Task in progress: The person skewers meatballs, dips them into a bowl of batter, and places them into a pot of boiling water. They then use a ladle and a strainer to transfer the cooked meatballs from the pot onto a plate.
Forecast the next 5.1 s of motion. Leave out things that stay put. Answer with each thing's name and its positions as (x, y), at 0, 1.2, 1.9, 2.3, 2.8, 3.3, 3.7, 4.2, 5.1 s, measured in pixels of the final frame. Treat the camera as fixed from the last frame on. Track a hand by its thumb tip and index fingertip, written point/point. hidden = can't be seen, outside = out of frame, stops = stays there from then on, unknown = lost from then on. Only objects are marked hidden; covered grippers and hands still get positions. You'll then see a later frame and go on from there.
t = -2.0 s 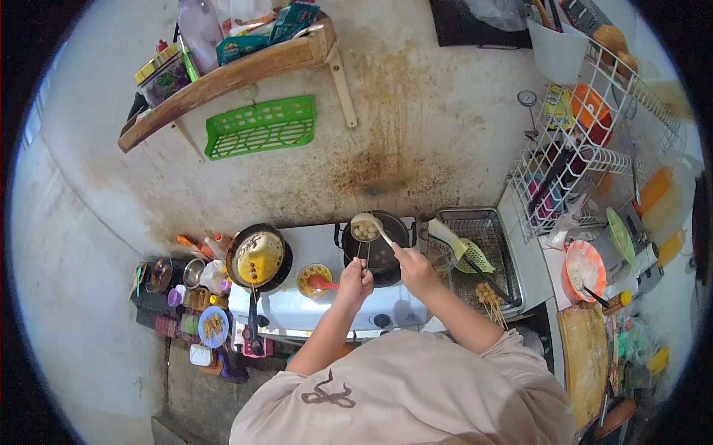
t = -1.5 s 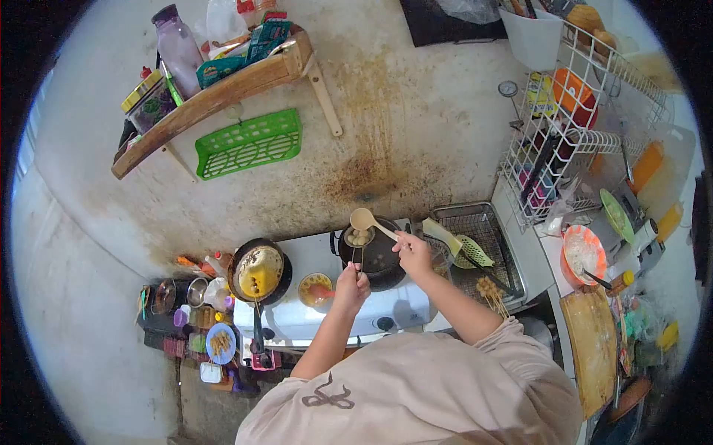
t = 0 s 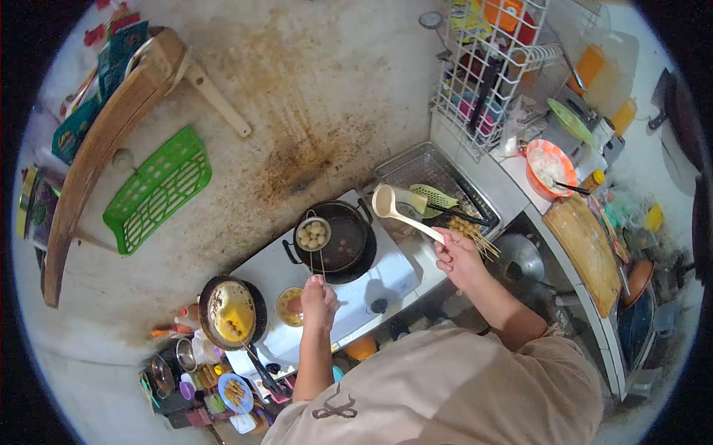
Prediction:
small metal mesh strainer: (313, 234) (598, 113) (596, 118) (604, 118) (615, 110) (600, 160) (580, 167) (566, 158) (536, 184)
cream plastic ladle: (403, 216) (652, 248) (648, 243) (645, 246) (646, 238) (610, 202) (567, 202) (569, 193) (541, 217)
left hand: (314, 275)/(322, 282) (587, 119)/(588, 126) (588, 128)/(583, 125) (594, 131)/(590, 128) (604, 127)/(595, 130) (597, 210)/(596, 221) (580, 220)/(580, 229) (570, 216)/(568, 225) (542, 242)/(540, 252)
right hand: (447, 234)/(434, 231) (658, 278)/(653, 271) (653, 273)/(650, 266) (650, 275)/(647, 268) (651, 266)/(649, 258) (603, 240)/(601, 235) (570, 243)/(572, 242) (603, 186)/(600, 181) (571, 156)/(570, 155)

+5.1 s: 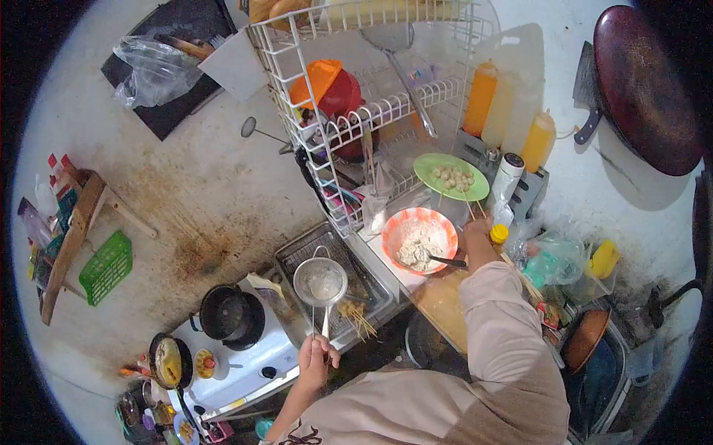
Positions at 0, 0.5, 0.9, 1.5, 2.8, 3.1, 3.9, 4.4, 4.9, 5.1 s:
small metal mesh strainer: (320, 281) (312, 276) (324, 281) (330, 295) (344, 283) (331, 291) (287, 290) (329, 273) (361, 252) (348, 236)
cream plastic ladle: (326, 315) (317, 308) (322, 313) (319, 327) (338, 317) (328, 325) (288, 323) (330, 306) (366, 290) (366, 275)
green plastic plate: (450, 177) (450, 177) (450, 177) (450, 177) (450, 177) (451, 175) (487, 183) (526, 329) (505, 309) (502, 308)
left hand: (315, 341)/(326, 349) (304, 334)/(315, 342) (304, 337)/(314, 347) (297, 346)/(306, 355) (319, 341)/(329, 350) (309, 350)/(320, 358) (273, 347)/(284, 354) (302, 326)/(309, 336) (336, 310)/(342, 320) (337, 298)/(344, 307)
right hand: (473, 213)/(473, 211) (475, 208)/(475, 206) (470, 225)/(473, 221) (489, 256)/(479, 251) (535, 219)/(528, 210) (485, 189)/(483, 197) (525, 212)/(521, 209) (545, 359)/(543, 354) (530, 331)/(527, 328) (548, 324)/(549, 327)

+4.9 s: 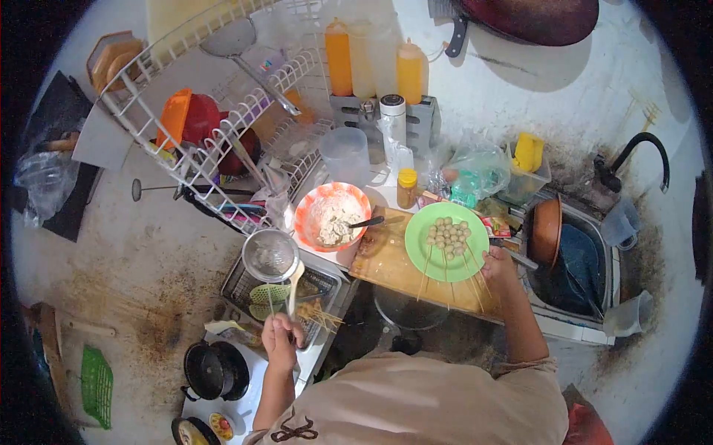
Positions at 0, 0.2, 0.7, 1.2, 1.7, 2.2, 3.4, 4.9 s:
small metal mesh strainer: (270, 256) (251, 248) (248, 257) (259, 254) (266, 255) (299, 274) (199, 434) (173, 442)
cream plastic ladle: (293, 289) (285, 275) (251, 283) (248, 276) (257, 278) (313, 307) (208, 390) (196, 386)
clear plastic measuring jug: (345, 155) (345, 155) (345, 155) (343, 162) (331, 160) (338, 163) hidden hidden
left hand: (275, 321)/(287, 327) (269, 309)/(281, 315) (249, 308)/(263, 313) (248, 302)/(260, 309) (255, 301)/(266, 311) (309, 339)/(323, 344) outside outside
right hand: (484, 250)/(478, 249) (497, 236)/(500, 238) (349, 152)/(352, 164) (370, 159)/(373, 164) (365, 159)/(368, 163) (449, 252)/(441, 252) (230, 395)/(231, 389) (197, 384)/(205, 382)

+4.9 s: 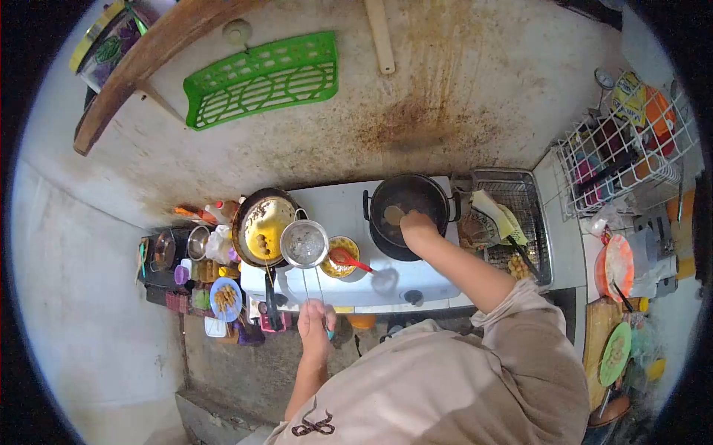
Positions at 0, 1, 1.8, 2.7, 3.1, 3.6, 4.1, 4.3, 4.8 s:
small metal mesh strainer: (304, 244) (313, 256) (369, 245) (369, 237) (366, 226) (375, 216) (398, 220) (400, 219) (403, 216)
cream plastic ladle: (398, 217) (399, 230) (425, 222) (422, 216) (416, 235) (410, 229) (428, 200) (417, 211) (426, 226)
left hand: (310, 305)/(322, 311) (321, 321)/(333, 325) (366, 286)/(375, 294) (365, 278)/(375, 285) (361, 270)/(372, 277) (366, 260)/(378, 268) (388, 253)/(397, 260) stops
right hand: (409, 220)/(410, 224) (414, 229)/(415, 230) (449, 222)/(444, 211) (440, 231)/(437, 223) (433, 240)/(432, 239) (432, 221)/(430, 220) (456, 204)/(452, 199) (445, 236)/(438, 221) (452, 268)/(447, 252)

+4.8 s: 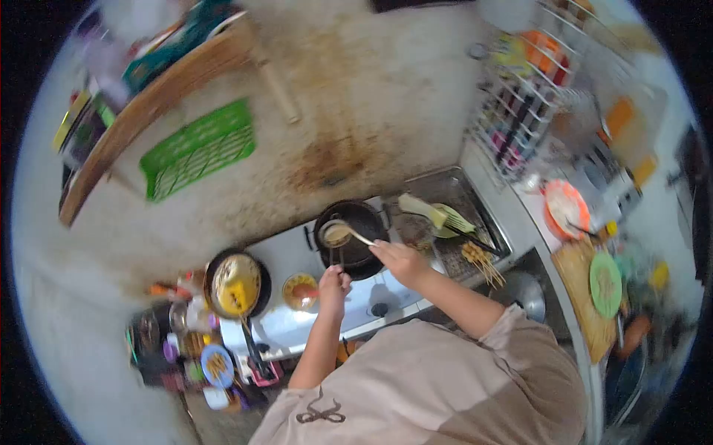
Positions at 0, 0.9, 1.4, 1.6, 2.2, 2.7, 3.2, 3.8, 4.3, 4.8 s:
small metal mesh strainer: (334, 234) (343, 231) (387, 228) (385, 236) (352, 247) (324, 222) (290, 214) (294, 219) (302, 222) (314, 224)
cream plastic ladle: (350, 233) (358, 232) (492, 234) (577, 263) (509, 274) (364, 221) (352, 224) (338, 242) (348, 250) (351, 212)
left hand: (333, 267)/(341, 272) (334, 264)/(341, 269) (377, 271)/(381, 277) (380, 277)/(388, 283) (355, 285)/(366, 288) (319, 264)/(331, 272) (287, 256)/(300, 263) (289, 262)/(300, 270) (294, 265)/(305, 273) (308, 262)/(318, 269)
right hand: (386, 261)/(375, 247) (383, 251)/(374, 238) (519, 263)/(515, 253) (595, 293)/(591, 285) (541, 294)/(535, 283) (380, 231)/(377, 226) (361, 230)/(364, 228) (354, 250)/(349, 245) (367, 242)/(362, 239) (374, 212)/(371, 207)

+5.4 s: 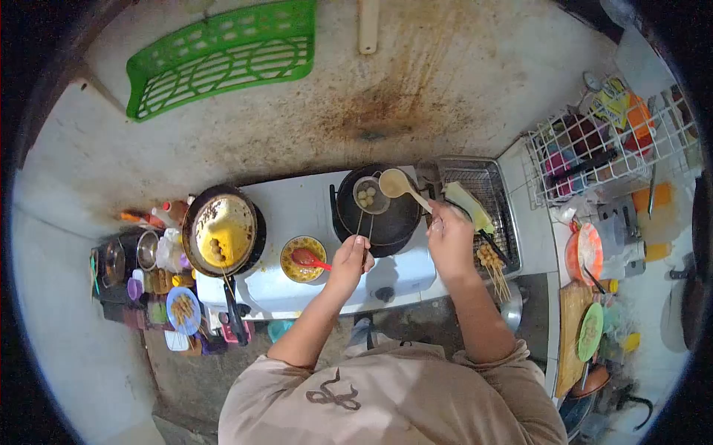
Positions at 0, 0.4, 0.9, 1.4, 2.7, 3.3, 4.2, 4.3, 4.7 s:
small metal mesh strainer: (371, 195) (371, 190) (367, 188) (364, 190) (599, 318) (616, 334) (618, 337) (616, 327) (613, 280)
cream plastic ladle: (408, 191) (400, 189) (399, 181) (395, 203) (627, 346) (610, 382) (605, 365) (605, 362) (616, 349)
left hand: (360, 236)/(369, 247) (358, 231)/(367, 243) (354, 232)/(364, 243) (351, 237)/(361, 247) (579, 339)/(568, 345) (601, 344)/(598, 340) (601, 350)/(593, 357) (597, 343)/(590, 350) (595, 297)/(588, 304)
right hand: (437, 222)/(433, 205) (428, 236)/(422, 212) (430, 241)/(423, 219) (439, 259)/(428, 243) (608, 375)/(617, 369) (592, 407)/(600, 401) (595, 390)/(596, 383) (595, 388)/(596, 381) (608, 375)/(608, 367)

